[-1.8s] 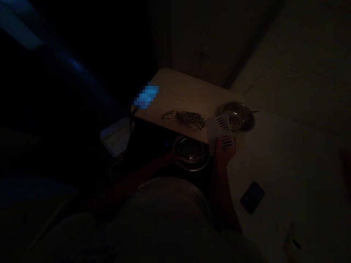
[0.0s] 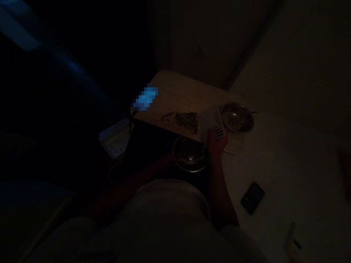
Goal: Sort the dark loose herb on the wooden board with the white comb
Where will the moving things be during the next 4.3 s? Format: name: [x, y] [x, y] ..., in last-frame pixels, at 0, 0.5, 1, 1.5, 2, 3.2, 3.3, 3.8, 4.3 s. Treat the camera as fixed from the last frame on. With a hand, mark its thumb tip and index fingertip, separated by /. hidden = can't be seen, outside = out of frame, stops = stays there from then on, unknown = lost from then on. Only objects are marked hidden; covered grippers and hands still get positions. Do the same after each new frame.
white plastic comb: [212, 123] [219, 127] [222, 135] [220, 132] [222, 136] [221, 136] [221, 136] [223, 138] [223, 139]
right hand: [212, 130]/[215, 130] [221, 133]/[225, 131] [226, 141]/[228, 142] [223, 137]/[225, 137] [225, 141]/[227, 142] [224, 142]/[226, 141] [224, 142]/[226, 142] [226, 143]/[228, 144] [226, 145]/[229, 146]

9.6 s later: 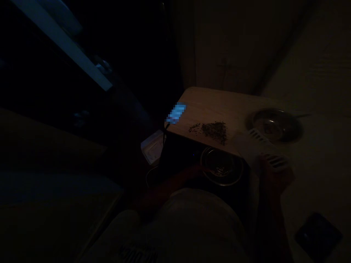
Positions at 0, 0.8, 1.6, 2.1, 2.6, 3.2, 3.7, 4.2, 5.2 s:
right hand: [260, 157]/[267, 158] [260, 157]/[265, 159] [262, 156]/[266, 157] [259, 157]/[263, 157] [259, 157]/[262, 157] [259, 158]/[262, 158] [263, 157]/[266, 157] [261, 158]/[263, 156] [262, 159]/[259, 156]

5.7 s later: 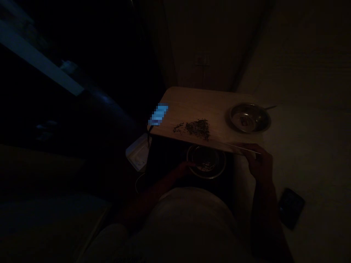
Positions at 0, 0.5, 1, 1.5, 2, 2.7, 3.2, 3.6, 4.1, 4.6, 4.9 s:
white plastic comb: [237, 147] [236, 147] [235, 148] [233, 151] [232, 149] [233, 149] [242, 142] [235, 141] [236, 141] [238, 141] [242, 142]
right hand: [243, 150]/[241, 148] [243, 151]/[240, 149] [243, 152]/[240, 150] [241, 154]/[238, 153] [240, 153]/[236, 152] [243, 152]/[240, 150] [245, 148]/[247, 146] [240, 148]/[242, 148] [240, 148]/[243, 148] [241, 147]/[245, 146] [244, 146]/[250, 146]

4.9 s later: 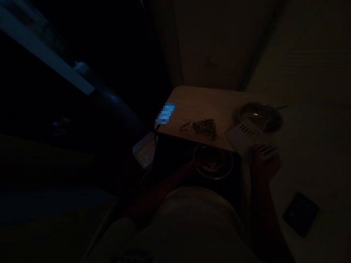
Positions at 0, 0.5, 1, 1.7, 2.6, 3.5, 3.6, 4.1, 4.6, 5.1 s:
white plastic comb: [251, 142] [251, 143] [251, 143] [250, 142] [251, 143] [250, 143] [250, 143] [251, 142] [246, 143] [243, 144]
right hand: [253, 147]/[259, 147] [253, 148]/[257, 149] [253, 148]/[257, 150] [254, 148]/[257, 149] [254, 148]/[256, 149] [257, 148]/[257, 149] [256, 148]/[257, 149] [256, 148]/[257, 150] [251, 148]/[253, 149] [248, 149]/[250, 149]

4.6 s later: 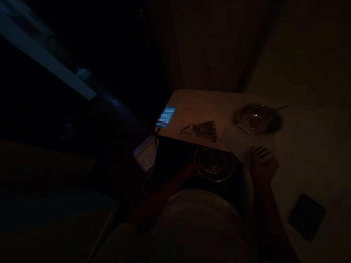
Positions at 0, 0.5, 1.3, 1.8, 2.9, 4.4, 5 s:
left hand: [202, 167]/[204, 165] [202, 167]/[204, 165] [202, 167]/[205, 165] [202, 167]/[205, 165] [198, 168]/[200, 164] [197, 165]/[199, 161] [196, 165]/[197, 160]

